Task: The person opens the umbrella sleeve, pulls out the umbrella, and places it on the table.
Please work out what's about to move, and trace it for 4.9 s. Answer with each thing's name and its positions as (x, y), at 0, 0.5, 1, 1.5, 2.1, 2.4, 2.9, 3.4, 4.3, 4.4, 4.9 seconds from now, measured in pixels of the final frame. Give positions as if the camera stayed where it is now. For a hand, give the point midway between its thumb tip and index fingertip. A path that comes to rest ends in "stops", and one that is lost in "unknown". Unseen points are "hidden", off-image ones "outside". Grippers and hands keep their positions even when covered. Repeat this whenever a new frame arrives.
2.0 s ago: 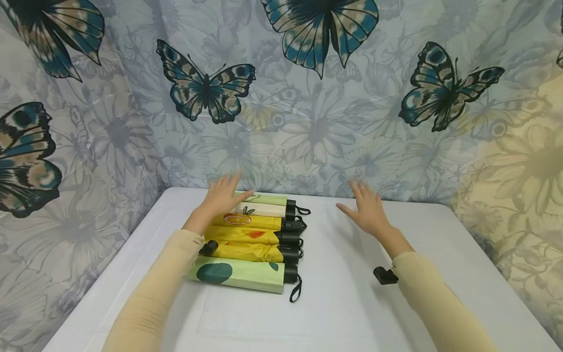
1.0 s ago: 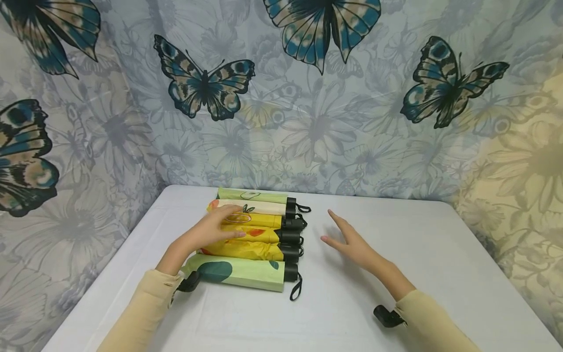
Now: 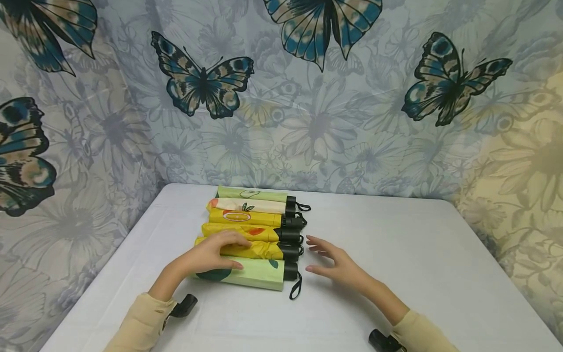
black umbrella with yellow tip: (290, 271) (290, 271) (290, 271) (289, 270) (289, 270) (289, 270) (291, 271) (296, 272) (299, 272) (300, 272) (304, 273)
left hand: (255, 258) (254, 266) stops
right hand: (314, 253) (309, 262) (305, 263) (299, 270) (295, 271) (294, 272) (298, 272) (307, 271) (317, 271) (318, 270) (329, 270)

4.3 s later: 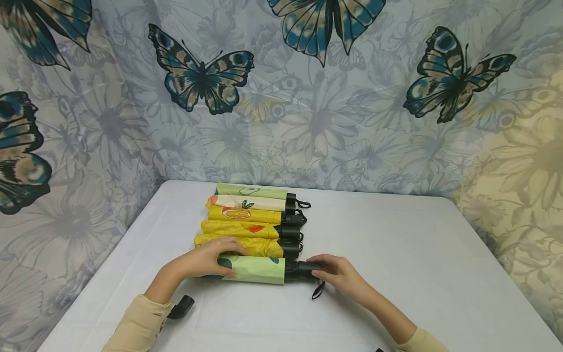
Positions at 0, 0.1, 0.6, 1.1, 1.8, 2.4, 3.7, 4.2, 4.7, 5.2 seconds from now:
black umbrella with yellow tip: (299, 270) (300, 270) (305, 271) (309, 271) (313, 272) (319, 272) (352, 268) (365, 268) (368, 270) (368, 274)
right hand: (317, 268) (319, 268) (330, 268) (340, 267) (347, 265) (361, 266) (411, 259) (423, 262) (426, 267) (424, 269)

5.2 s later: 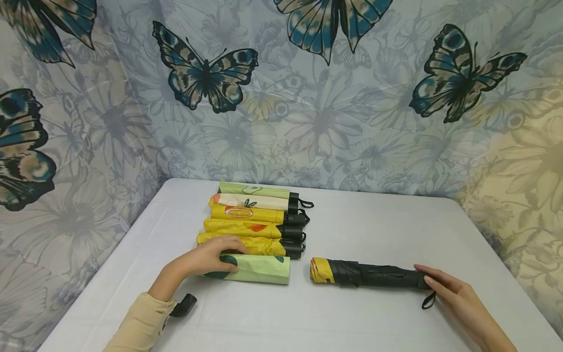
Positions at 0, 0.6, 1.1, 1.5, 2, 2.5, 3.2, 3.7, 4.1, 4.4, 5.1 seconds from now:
left hand: (252, 265) (253, 265) (253, 265) (246, 255) (233, 242) (229, 243) stops
right hand: (429, 271) (429, 276) (429, 278) (431, 276) (432, 274) (431, 269) (398, 250) (369, 238) (349, 237) (338, 239) (314, 243)

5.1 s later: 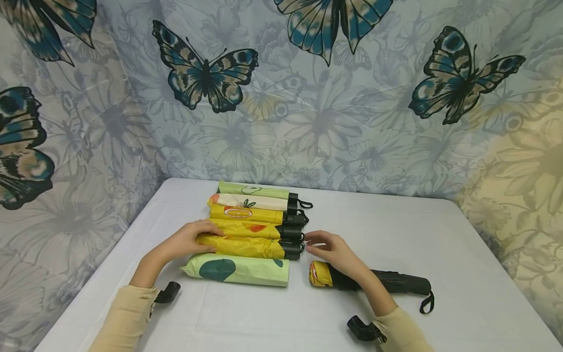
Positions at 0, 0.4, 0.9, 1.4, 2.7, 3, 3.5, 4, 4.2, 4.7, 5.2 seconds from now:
black umbrella with green tip: (292, 250) (292, 250) (290, 250) (289, 248) (295, 248) (298, 248) (305, 247) (306, 247) (307, 247) (309, 246) (311, 245)
right hand: (313, 243) (305, 245) (296, 248) (295, 250) (302, 249) (307, 248) (322, 248) (326, 247) (327, 247) (335, 244) (340, 239)

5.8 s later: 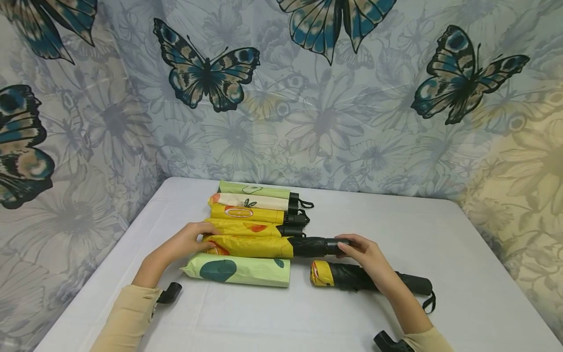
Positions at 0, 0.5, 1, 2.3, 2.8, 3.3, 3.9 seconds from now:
black umbrella with green tip: (315, 246) (317, 247) (323, 247) (345, 246) (356, 250) (367, 255) (367, 259)
right hand: (345, 242) (348, 242) (364, 240) (401, 238) unknown

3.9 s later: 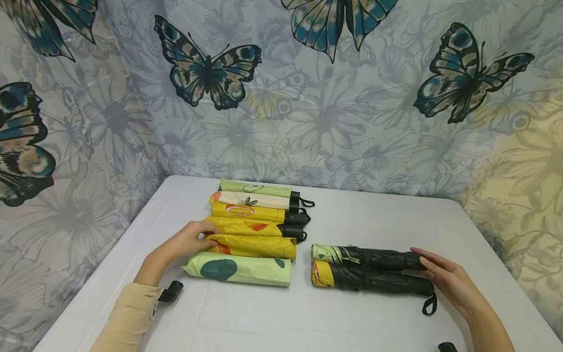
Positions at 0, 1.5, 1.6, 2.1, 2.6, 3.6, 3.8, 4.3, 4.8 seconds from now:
left hand: (226, 242) (227, 241) (229, 240) (224, 220) (224, 222) stops
right hand: (426, 254) (425, 258) (425, 258) (424, 256) (418, 241) (353, 228) (344, 226) (322, 226) (310, 228)

